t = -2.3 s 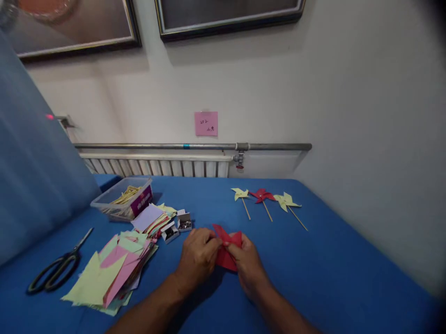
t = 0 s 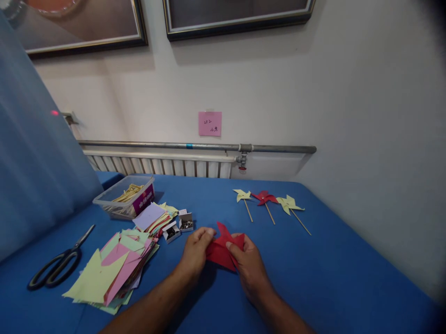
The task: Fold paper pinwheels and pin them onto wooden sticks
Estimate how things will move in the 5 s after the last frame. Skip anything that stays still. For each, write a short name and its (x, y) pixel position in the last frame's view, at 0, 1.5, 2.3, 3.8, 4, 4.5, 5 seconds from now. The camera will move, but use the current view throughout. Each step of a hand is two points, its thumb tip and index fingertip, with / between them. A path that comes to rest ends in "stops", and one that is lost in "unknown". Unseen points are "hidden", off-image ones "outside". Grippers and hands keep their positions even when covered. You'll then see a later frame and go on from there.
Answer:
red paper pinwheel without a stick: (225, 248) (220, 257) (224, 241) stops
left hand: (217, 228)/(216, 235) (217, 255)/(219, 244) (213, 228)/(208, 231) (220, 240)/(221, 244) stops

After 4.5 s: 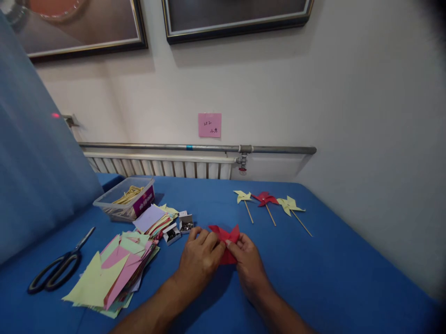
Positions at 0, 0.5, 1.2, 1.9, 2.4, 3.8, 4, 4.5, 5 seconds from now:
red paper pinwheel without a stick: (226, 241) (225, 243) (223, 243) (222, 244) (221, 243) (214, 264) (214, 265) (225, 236) (223, 240)
left hand: (221, 243)/(223, 245) (221, 243)/(223, 247) (225, 241)/(219, 245) (220, 242)/(214, 247) (221, 242)/(214, 245) (213, 262)/(211, 257) (216, 263)/(211, 258) (208, 225)/(206, 228) (212, 235)/(213, 237)
right hand: (223, 238)/(228, 236) (224, 237)/(228, 238) (222, 239)/(228, 236) (218, 241)/(225, 239) (219, 241)/(225, 239) (218, 262)/(217, 251) (217, 262)/(214, 250) (226, 233)/(231, 228) (223, 238)/(229, 233)

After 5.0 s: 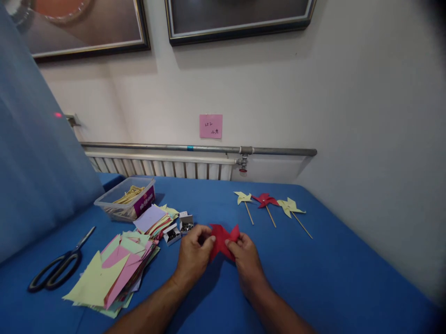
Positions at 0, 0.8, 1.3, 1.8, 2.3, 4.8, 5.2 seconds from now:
left hand: (212, 235)/(213, 238) (216, 240)/(220, 245) (219, 240)/(221, 244) (220, 241)/(223, 244) (216, 243)/(224, 244) (193, 229)/(196, 233) (196, 230)/(198, 232)

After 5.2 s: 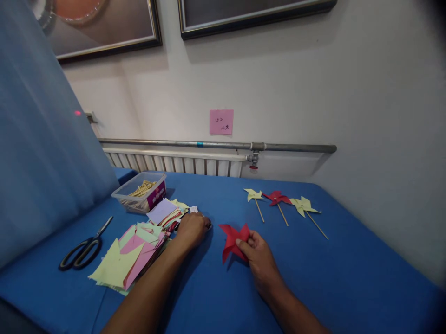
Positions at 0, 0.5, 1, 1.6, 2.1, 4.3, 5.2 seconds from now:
red paper pinwheel without a stick: (234, 241) (233, 241) (233, 241) (233, 241) (242, 235) stops
left hand: (206, 224)/(207, 227) (202, 225)/(205, 226) (200, 220)/(201, 222) (201, 220)/(203, 223) (206, 225)/(207, 232) (200, 258)/(206, 261) (202, 258)/(209, 262)
right hand: (233, 237)/(237, 233) (232, 237)/(236, 234) (232, 237)/(236, 234) (232, 237)/(237, 234) (241, 232)/(246, 230) stops

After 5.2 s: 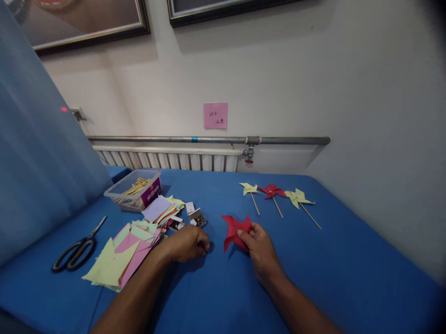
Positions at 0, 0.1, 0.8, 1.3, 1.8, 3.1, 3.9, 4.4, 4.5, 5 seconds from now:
metal thumbtack: hidden hidden hidden (211, 243) (220, 242) (226, 236) stops
left hand: (198, 253)/(206, 257) (199, 253)/(206, 257) (200, 254)/(204, 257) (204, 246)/(209, 251) (222, 247)/(220, 249) (222, 234)/(227, 242) (224, 237)/(229, 243) (224, 234)/(226, 241) stops
right hand: (235, 227)/(240, 225) (235, 227)/(240, 225) (235, 228)/(239, 225) (236, 228)/(240, 226) (230, 233)/(234, 233) (232, 232)/(238, 233) (229, 232)/(233, 227) (228, 232)/(233, 228) (228, 232)/(232, 228) (227, 234)/(229, 228)

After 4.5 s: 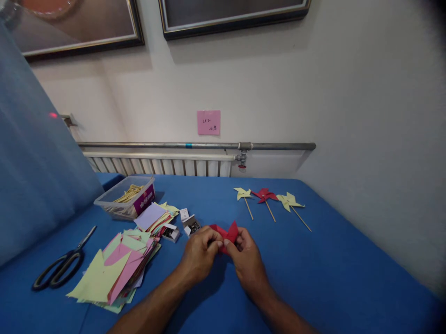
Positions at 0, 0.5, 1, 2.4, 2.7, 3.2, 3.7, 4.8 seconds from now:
left hand: (218, 241)/(220, 248) (216, 241)/(217, 248) (218, 243)/(218, 250) (217, 242)/(218, 247) (217, 241)/(217, 247) (217, 242)/(217, 248) (225, 242)/(222, 238) (224, 241)/(219, 243)

